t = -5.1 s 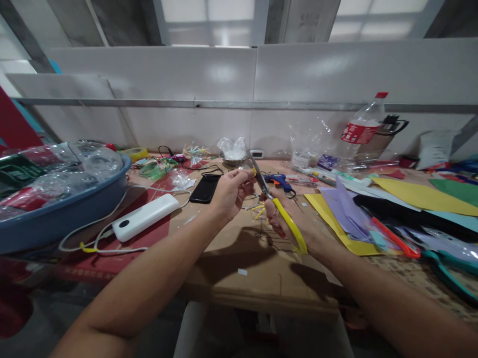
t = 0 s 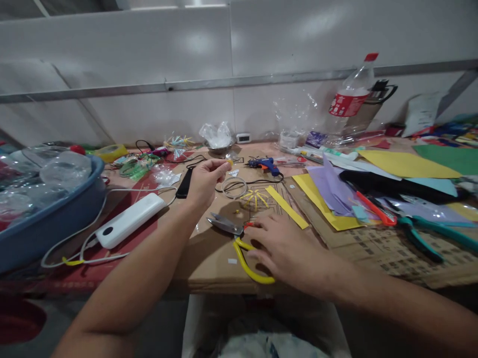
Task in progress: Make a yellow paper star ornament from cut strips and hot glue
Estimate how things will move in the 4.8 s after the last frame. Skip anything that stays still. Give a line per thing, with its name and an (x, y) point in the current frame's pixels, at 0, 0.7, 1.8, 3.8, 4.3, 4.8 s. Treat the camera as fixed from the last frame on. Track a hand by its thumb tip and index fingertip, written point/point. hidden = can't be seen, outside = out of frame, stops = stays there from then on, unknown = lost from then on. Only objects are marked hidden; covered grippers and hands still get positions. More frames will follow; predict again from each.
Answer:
small yellow paper piece: (229, 162) (221, 164) (226, 166) (204, 173) (206, 176) (208, 176)
left hand: (232, 165)/(229, 165) (223, 164)/(219, 162) (228, 168)/(222, 167) (213, 165)/(211, 166) (216, 167)/(213, 167) (217, 169)/(213, 166)

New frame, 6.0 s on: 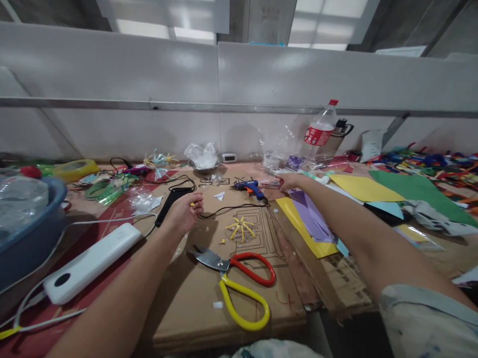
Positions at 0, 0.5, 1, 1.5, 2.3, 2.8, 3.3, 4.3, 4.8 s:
clear plastic marker package: (272, 183) (260, 178) (242, 170) (221, 198) (220, 199) (223, 198) (220, 196) (214, 197) (214, 200)
left hand: (203, 198)/(200, 194) (203, 196)/(201, 194) (217, 194)/(217, 197) (206, 191)/(216, 190) (214, 195)/(219, 199) (223, 203)/(221, 196) (222, 202)/(220, 198) (243, 219)/(238, 219) (244, 224)/(240, 215)

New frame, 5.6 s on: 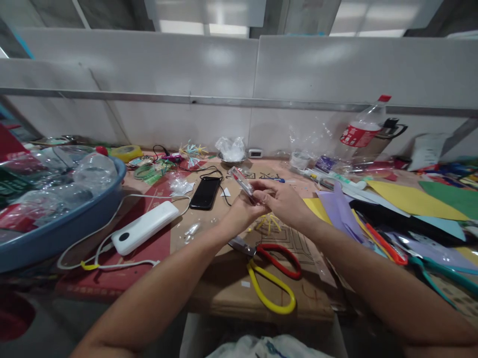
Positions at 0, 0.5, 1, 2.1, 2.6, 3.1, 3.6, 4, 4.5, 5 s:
clear plastic marker package: (245, 185) (245, 185) (252, 192) (254, 186) (252, 184) (264, 207) (253, 185) stops
left hand: (276, 208)/(271, 192) (277, 210)/(266, 207) (240, 177)/(254, 204) (264, 189)/(251, 197) (262, 190)/(253, 189) (260, 188)/(269, 204) (260, 188)/(255, 191) (268, 191)/(258, 191) (256, 194)/(255, 191) (259, 200)/(258, 191)
right hand: (255, 192)/(245, 186) (256, 195)/(251, 184) (268, 190)/(252, 172) (270, 183)/(260, 188) (266, 188)/(257, 178) (275, 196)/(259, 176) (266, 199)/(250, 181) (266, 195)/(254, 184) (273, 180)/(263, 178) (266, 194)/(264, 190)

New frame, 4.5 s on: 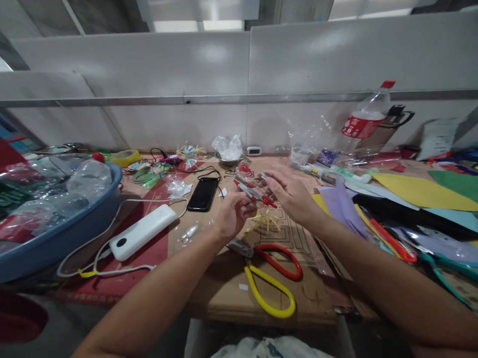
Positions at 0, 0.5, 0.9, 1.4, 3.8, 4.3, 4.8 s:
small yellow paper piece: hidden hidden hidden hidden (244, 186) (244, 185) (255, 192)
red-capped grey marker: (247, 190) (250, 191) (252, 190) (281, 160) hidden (283, 173) (281, 196)
left hand: (250, 195)/(249, 191) (254, 201)/(253, 191) (253, 203)/(249, 192) (250, 200)/(251, 188) (246, 184)/(245, 184) (247, 187)/(244, 186) (257, 194)/(252, 192)
right hand: (267, 179)/(258, 177) (261, 193)/(259, 189) (265, 194)/(260, 193) (279, 171)/(278, 167) unknown

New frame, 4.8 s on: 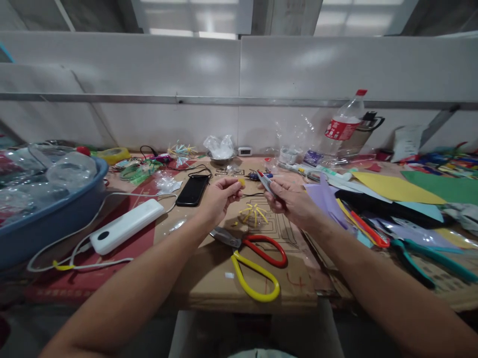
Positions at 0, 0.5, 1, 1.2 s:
small yellow paper piece: (242, 183) (246, 185) (248, 187) (259, 195)
left hand: (244, 184)/(240, 183) (247, 187)/(244, 187) (249, 187)/(246, 188) (262, 198)/(255, 198)

